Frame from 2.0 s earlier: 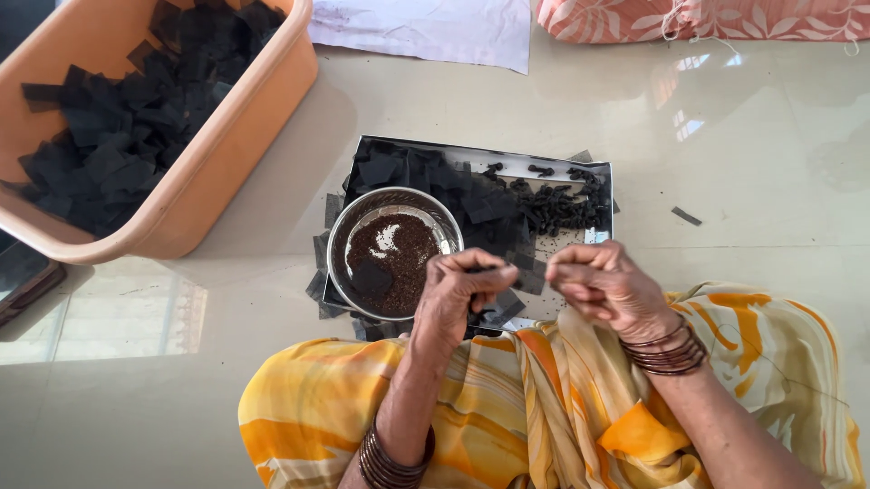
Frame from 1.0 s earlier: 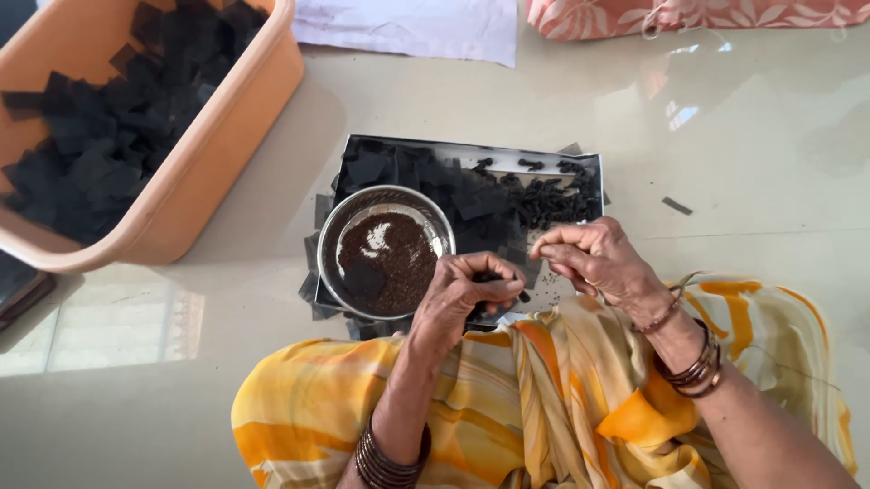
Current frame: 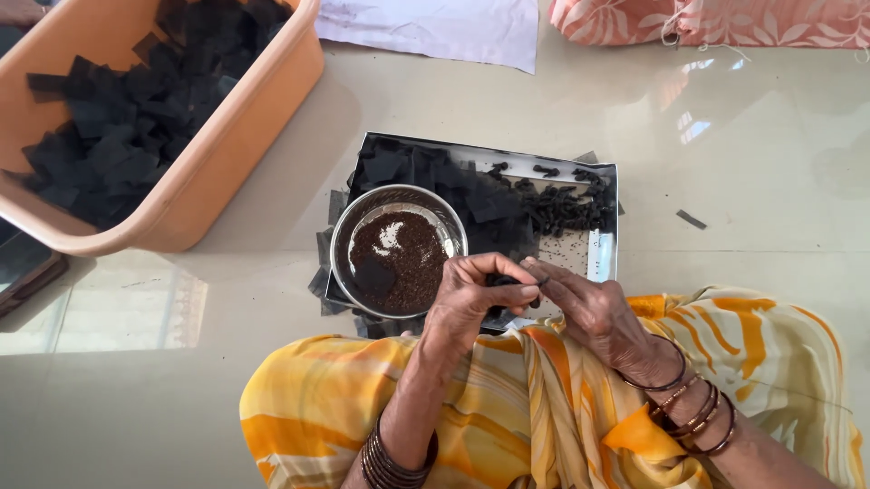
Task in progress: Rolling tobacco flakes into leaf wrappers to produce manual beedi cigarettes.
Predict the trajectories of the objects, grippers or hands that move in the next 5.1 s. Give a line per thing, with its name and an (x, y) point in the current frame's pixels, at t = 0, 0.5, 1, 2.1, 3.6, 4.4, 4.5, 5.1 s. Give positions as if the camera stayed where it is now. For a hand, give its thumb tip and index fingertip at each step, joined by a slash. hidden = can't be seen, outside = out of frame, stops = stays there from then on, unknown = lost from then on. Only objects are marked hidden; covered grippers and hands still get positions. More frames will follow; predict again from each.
string of black fabric bundles: (503, 283) (512, 296) (486, 275) stops
left hand: (532, 292)/(527, 284) (539, 309)/(540, 296) (495, 261)/(493, 257) (510, 278)/(507, 276) (511, 280)/(506, 280) (512, 274)/(509, 273) (519, 277)/(516, 276) (512, 278)/(508, 273)
right hand: (562, 309)/(530, 272) (583, 306)/(528, 281) (630, 279)/(618, 245) (672, 223)/(655, 207) (570, 261)/(551, 267) (600, 271)/(585, 272) (617, 246)/(595, 224) (596, 275)/(579, 234)

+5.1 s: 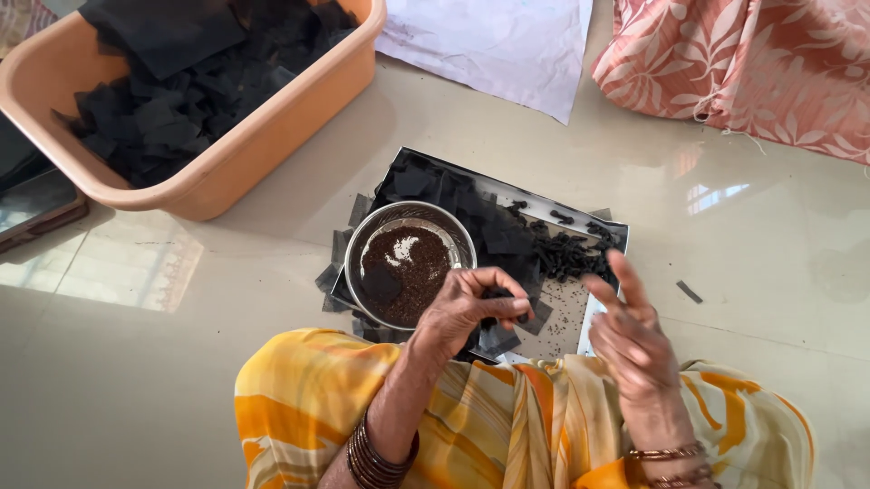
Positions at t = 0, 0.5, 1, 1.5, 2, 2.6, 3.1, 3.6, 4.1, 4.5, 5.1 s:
string of black fabric bundles: (499, 296) (508, 310) (516, 317) (511, 298) (503, 292) (513, 315) (504, 307) (500, 308) (505, 305) stops
small black fabric bundle: hidden hidden hidden hidden hidden hidden hidden (571, 290) (537, 313) (533, 311) hidden
left hand: (524, 305)/(520, 301) (534, 319)/(533, 305) (538, 329)/(542, 319) (533, 300)/(533, 297) (524, 296)/(521, 293) (537, 331)/(536, 322) (527, 315)/(533, 311) (535, 325)/(526, 316) (535, 309)/(532, 304) stops
right hand: (606, 319)/(597, 277) (561, 344)/(536, 301) (565, 349)/(536, 305) (577, 357)/(572, 317) (696, 298)/(682, 308) (633, 315)/(613, 316) (571, 292)/(570, 284) (578, 301)/(576, 291) (556, 318)/(550, 307) (548, 315)/(542, 306) (548, 319)/(539, 309)

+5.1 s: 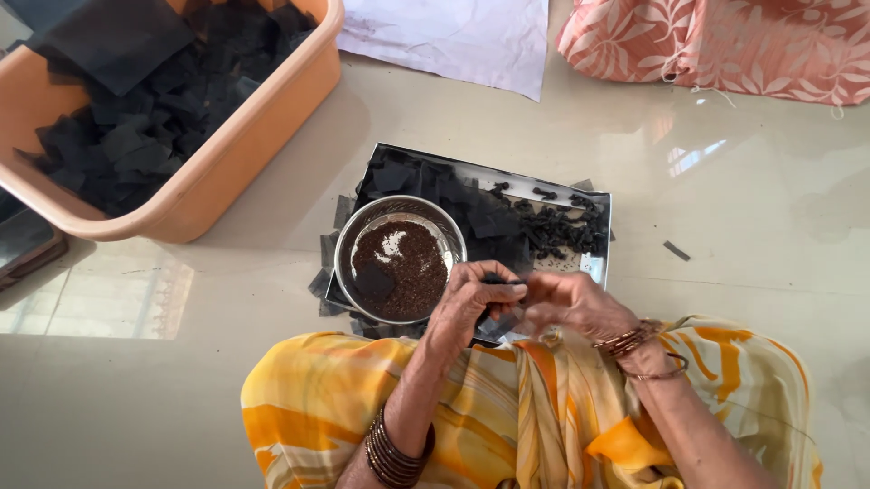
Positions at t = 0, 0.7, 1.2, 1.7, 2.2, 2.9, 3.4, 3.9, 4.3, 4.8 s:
string of black fabric bundles: (493, 284) (474, 278) (453, 272) (438, 265) (408, 268) (403, 252) (504, 312) (501, 289) (494, 282) (507, 282)
left hand: (522, 291)/(517, 290) (503, 280)/(496, 285) (483, 280)/(474, 282) (473, 269)/(462, 270) (438, 270)/(429, 268) (427, 251)/(420, 247) (522, 327)/(521, 320) (526, 301)/(516, 296) (523, 287)/(515, 285) (532, 284)/(524, 285)
right hand: (537, 297)/(527, 289) (524, 308)/(512, 302) (500, 286)/(487, 253) (547, 259)/(534, 257) (526, 306)/(484, 310) (505, 349)/(493, 350) (706, 339)/(687, 339) (737, 295)/(733, 270) (560, 301)/(544, 311) (572, 282)/(553, 287)

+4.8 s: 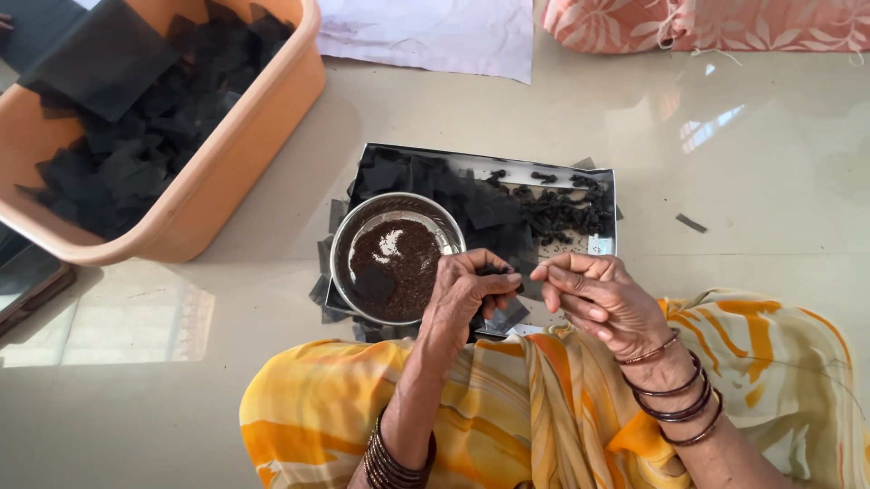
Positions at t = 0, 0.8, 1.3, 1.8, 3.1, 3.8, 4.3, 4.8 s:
string of black fabric bundles: (492, 276) (505, 290) (506, 292) (513, 304) (520, 293) (474, 270) (476, 271) (470, 273)
left hand: (519, 276)/(511, 277) (533, 295)/(530, 291) (532, 293)/(525, 291) (543, 317)/(532, 298) (537, 294)/(536, 286) (495, 272)/(492, 265) (495, 273)/(492, 265) (487, 272)/(481, 267)
right hand: (560, 269)/(541, 276) (583, 293)/(571, 302) (565, 291)/(547, 263) (577, 321)/(535, 281) (579, 291)/(571, 271) (742, 235)/(717, 222) (598, 269)/(584, 278) (568, 326)/(559, 324)

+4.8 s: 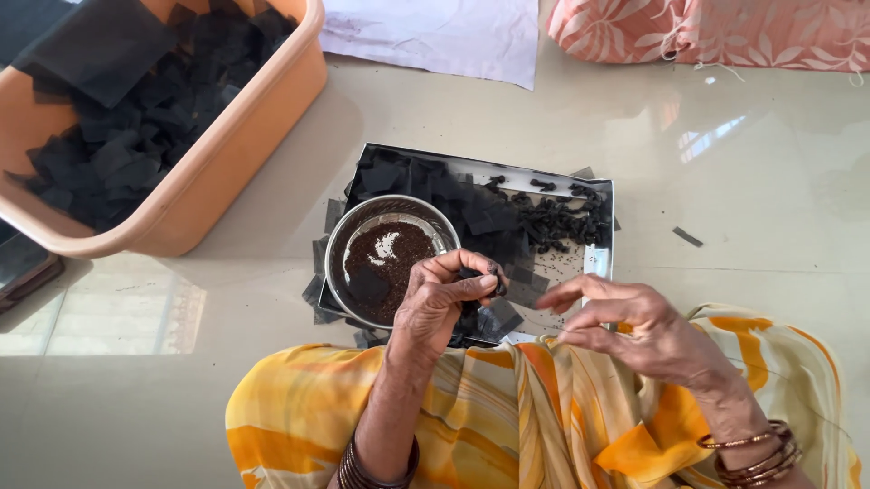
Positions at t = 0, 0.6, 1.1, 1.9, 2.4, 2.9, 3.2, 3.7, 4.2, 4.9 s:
string of black fabric bundles: (473, 280) (487, 290) (485, 283) (460, 279) (488, 285) (500, 297) (498, 289) (493, 287) (528, 323) (499, 295)
left hand: (491, 279)/(485, 274) (514, 295)/(510, 292) (505, 288)/(501, 280) (480, 277)/(476, 275) (506, 293)/(501, 285) (521, 312)/(521, 298) (512, 291)/(516, 284) (510, 289)/(506, 283) (544, 331)/(544, 327) (528, 295)/(529, 288)
right hand: (572, 338)/(562, 334) (586, 258)/(570, 232) (536, 298)/(524, 256) (536, 308)/(523, 299) (540, 297)/(512, 252) (563, 318)/(502, 274) (564, 336)/(524, 296) (618, 249)/(618, 234) (597, 289)/(593, 300) (557, 249)/(560, 249)

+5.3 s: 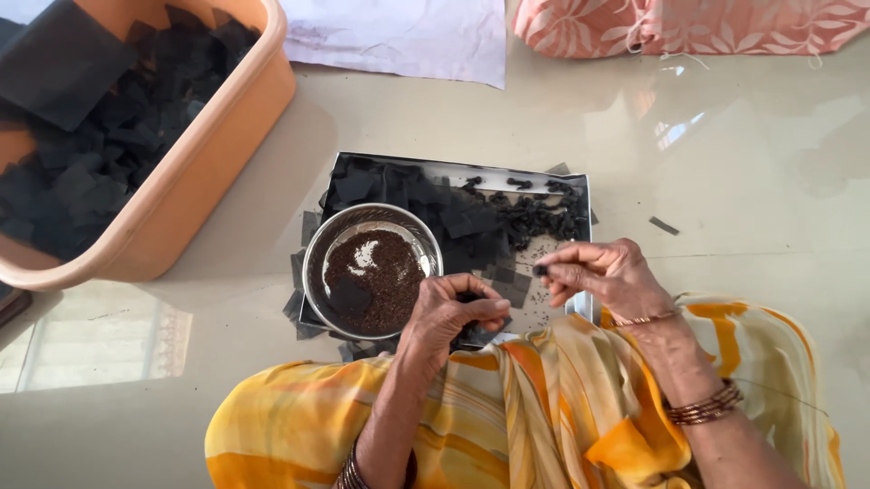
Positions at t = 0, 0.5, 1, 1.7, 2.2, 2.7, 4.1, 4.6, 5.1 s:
string of black fabric bundles: (469, 302) (472, 306) (468, 304) (458, 298) (457, 298) (458, 295) (452, 297) (444, 286) (482, 317)
small black fabric bundle: (540, 270) (517, 318) (509, 314) hidden hidden hidden hidden hidden hidden
thin needle with black thread: (523, 264) hidden hidden hidden hidden hidden hidden (500, 305) hidden
left hand: (505, 303)/(499, 299) (508, 305)/(506, 303) (504, 311)/(501, 306) (491, 295)/(487, 292) (495, 296)/(487, 298) (490, 290)/(484, 294) (486, 293)/(482, 301) (472, 283)/(471, 282) (508, 314)/(504, 307)
right hand: (555, 269)/(545, 262) (525, 318)/(521, 307) (520, 310)/(522, 299) (504, 308)/(503, 298) (509, 304)/(499, 298) (503, 308)/(498, 282) (506, 320)/(498, 316) (527, 292)/(512, 304) (509, 328)/(499, 333)

